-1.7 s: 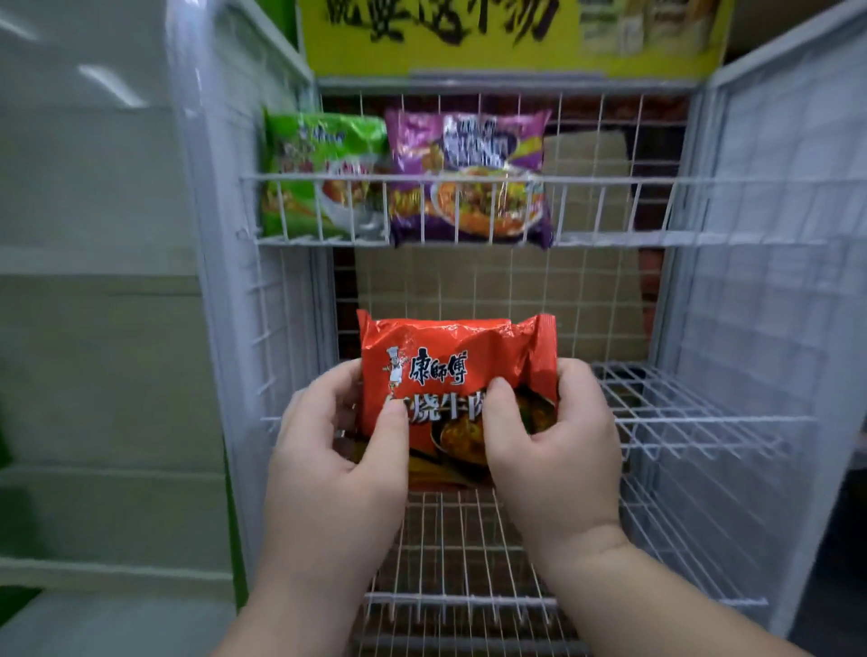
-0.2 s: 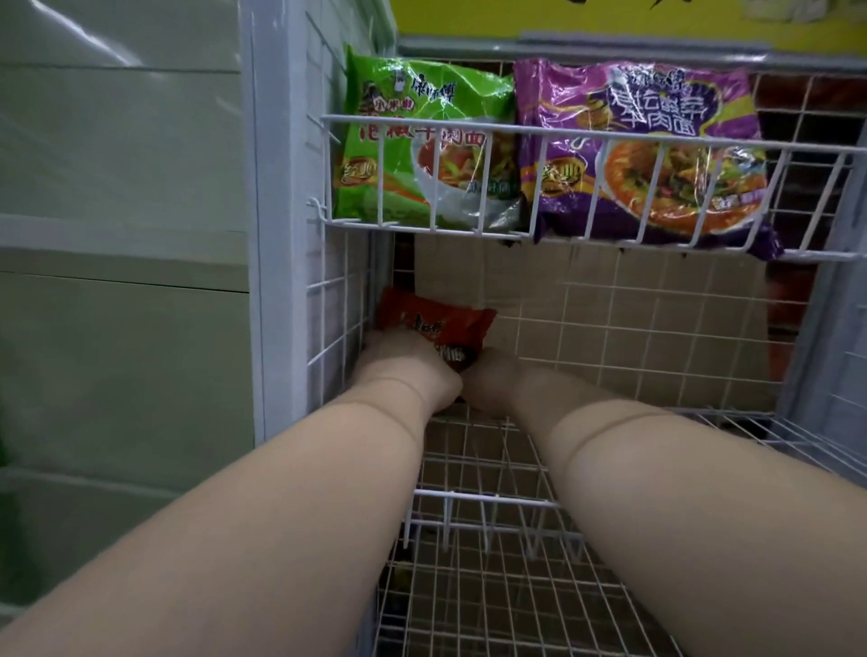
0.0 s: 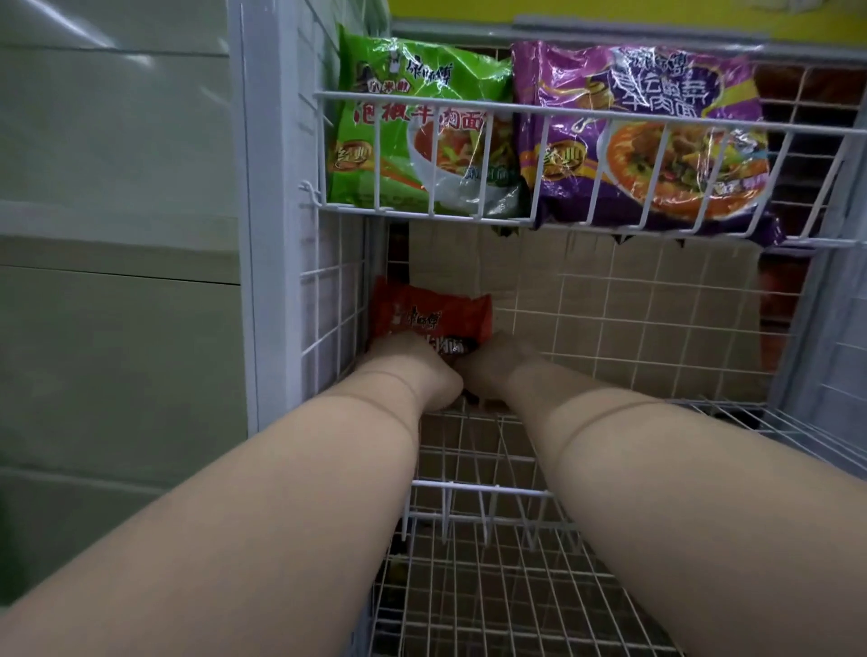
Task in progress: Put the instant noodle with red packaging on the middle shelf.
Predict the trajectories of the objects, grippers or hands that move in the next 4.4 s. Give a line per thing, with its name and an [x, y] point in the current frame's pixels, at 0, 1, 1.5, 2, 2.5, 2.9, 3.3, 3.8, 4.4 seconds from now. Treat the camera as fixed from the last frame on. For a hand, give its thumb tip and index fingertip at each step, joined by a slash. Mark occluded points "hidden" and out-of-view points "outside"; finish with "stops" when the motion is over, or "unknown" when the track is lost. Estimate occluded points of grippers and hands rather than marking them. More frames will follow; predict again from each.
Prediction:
red instant noodle packet: [428, 332] [410, 330] stops
left hand: [451, 384]/[419, 369] [590, 375]/[577, 367] outside outside outside unknown
right hand: [448, 376]/[469, 381] [572, 376]/[578, 378] outside/[838, 365] outside outside outside unknown

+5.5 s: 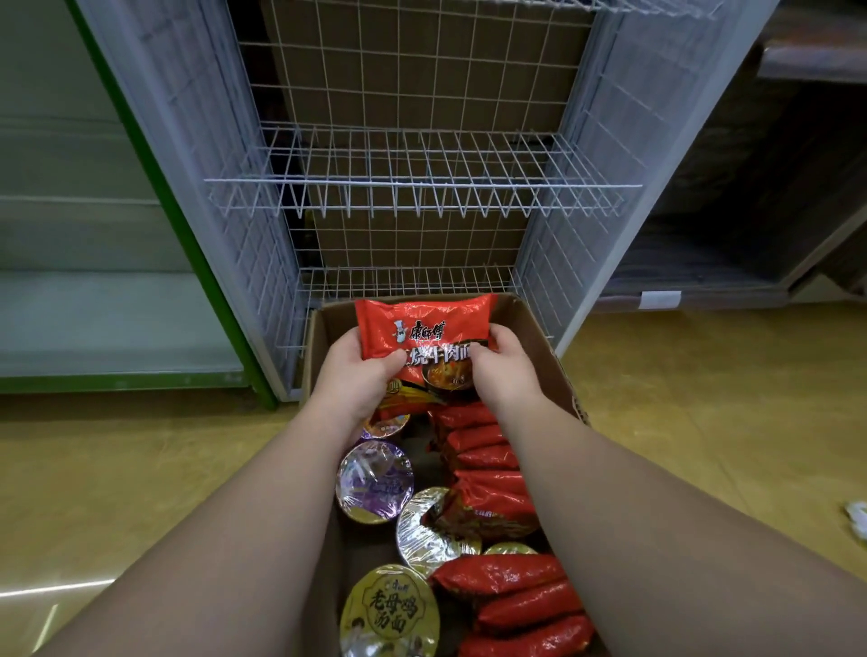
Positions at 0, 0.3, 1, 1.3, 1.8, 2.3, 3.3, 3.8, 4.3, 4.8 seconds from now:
red instant noodle packet: [425, 352] [420, 312] outside outside outside outside outside outside outside outside
left hand: [406, 354]/[399, 330] [396, 301]/[380, 282] outside outside outside outside outside outside outside outside
right hand: [474, 336]/[476, 320] [473, 298]/[467, 300] outside outside outside outside outside outside outside outside

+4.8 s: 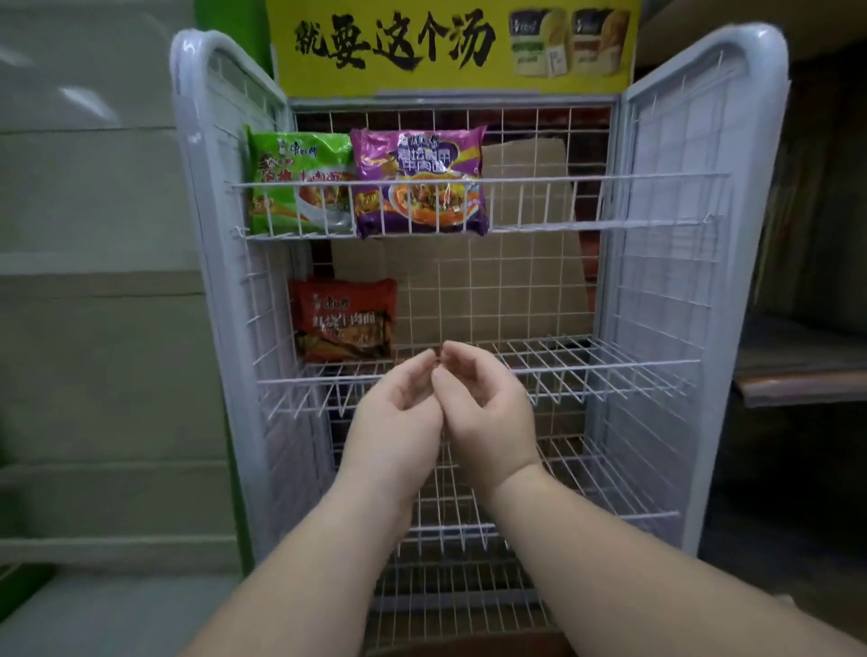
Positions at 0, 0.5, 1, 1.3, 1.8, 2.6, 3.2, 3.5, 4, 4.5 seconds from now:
left hand: [444, 389]/[434, 346] [514, 628]/[470, 555] outside outside outside outside outside outside outside [446, 632]/[408, 609]
right hand: [434, 376]/[441, 342] [505, 613]/[524, 545] outside outside outside outside outside outside outside [529, 635]/[517, 610]

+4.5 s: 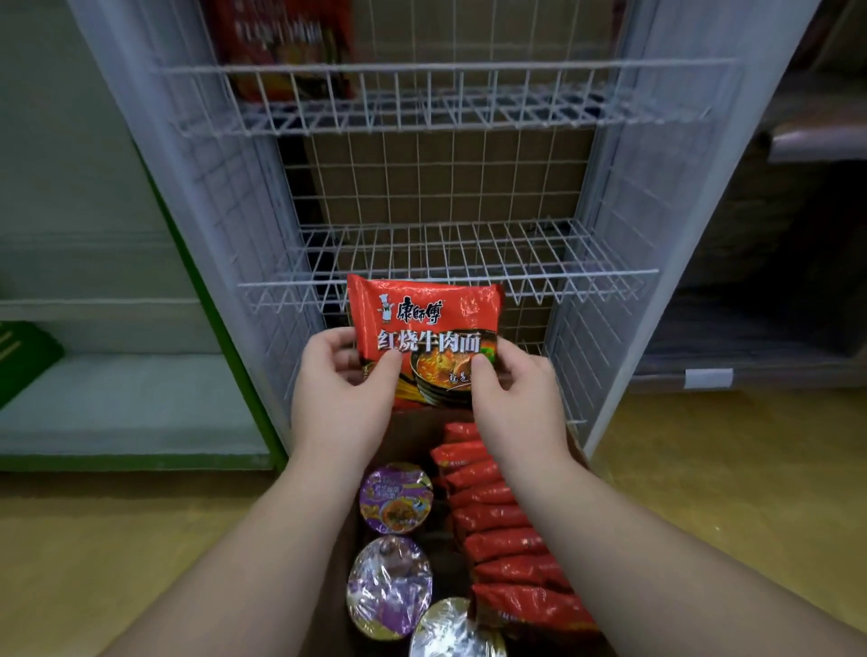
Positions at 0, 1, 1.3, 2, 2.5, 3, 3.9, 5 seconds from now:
red instant noodle packet: [424, 343] outside outside outside outside outside outside outside
left hand: [398, 344]/[361, 326] outside outside [289, 7]/outside [298, 33]/[248, 47] [289, 75]/[292, 91] [294, 88]/[300, 95] [329, 90]/[345, 44]
right hand: [482, 350]/[474, 336] outside outside [263, 22]/[299, 8] unknown

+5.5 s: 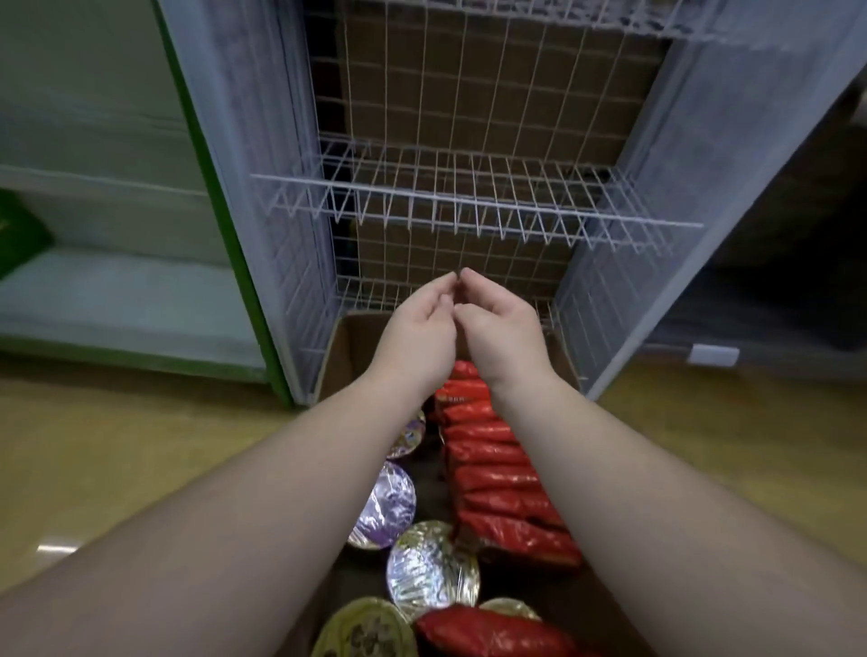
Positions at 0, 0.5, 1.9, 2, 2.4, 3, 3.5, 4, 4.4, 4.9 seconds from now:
red instant noodle packet: [519, 538] [519, 538] [517, 601] [520, 600] [516, 576] [471, 500] [455, 482] [494, 427] [477, 414] [498, 323]
left hand: [450, 297]/[466, 276] [491, 415]/[488, 400] [462, 618]/[484, 553] [458, 600]/[471, 563] [478, 515]/[479, 509] [491, 430]/[506, 429] [476, 425]/[481, 416] [466, 407]/[454, 399] [432, 392]/[430, 385] [434, 304]/[441, 301]
right hand: [456, 312]/[465, 274] [487, 437]/[481, 407] [504, 553]/[512, 549] [509, 558]/[513, 553] [498, 543]/[503, 550] [481, 458]/[464, 444] [453, 463]/[471, 444] [520, 400]/[513, 429] [500, 409]/[509, 416] [527, 322]/[527, 328]

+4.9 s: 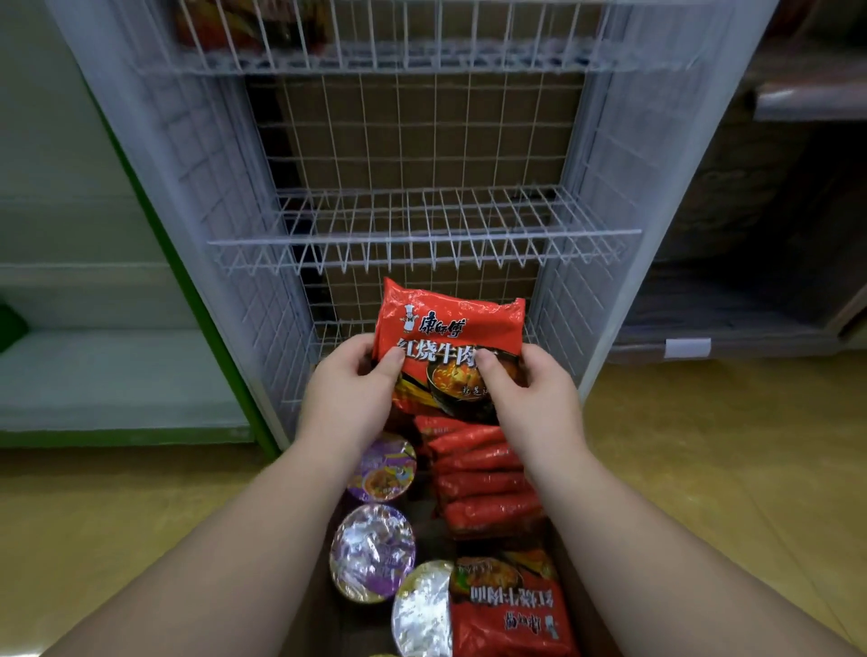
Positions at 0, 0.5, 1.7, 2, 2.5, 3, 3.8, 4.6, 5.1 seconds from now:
red instant noodle packet: [448, 354] [393, 88] outside outside outside outside outside outside hidden
left hand: [394, 342]/[400, 338] [296, 39]/[314, 51] outside outside outside [247, 24]/[238, 20] outside [420, 279]/[425, 215] [468, 438]/[460, 371]
right hand: [483, 347]/[487, 352] [440, 25]/[462, 39] outside outside [254, 11]/outside [257, 40]/outside outside [429, 287]/[445, 227] [477, 436]/[497, 367]

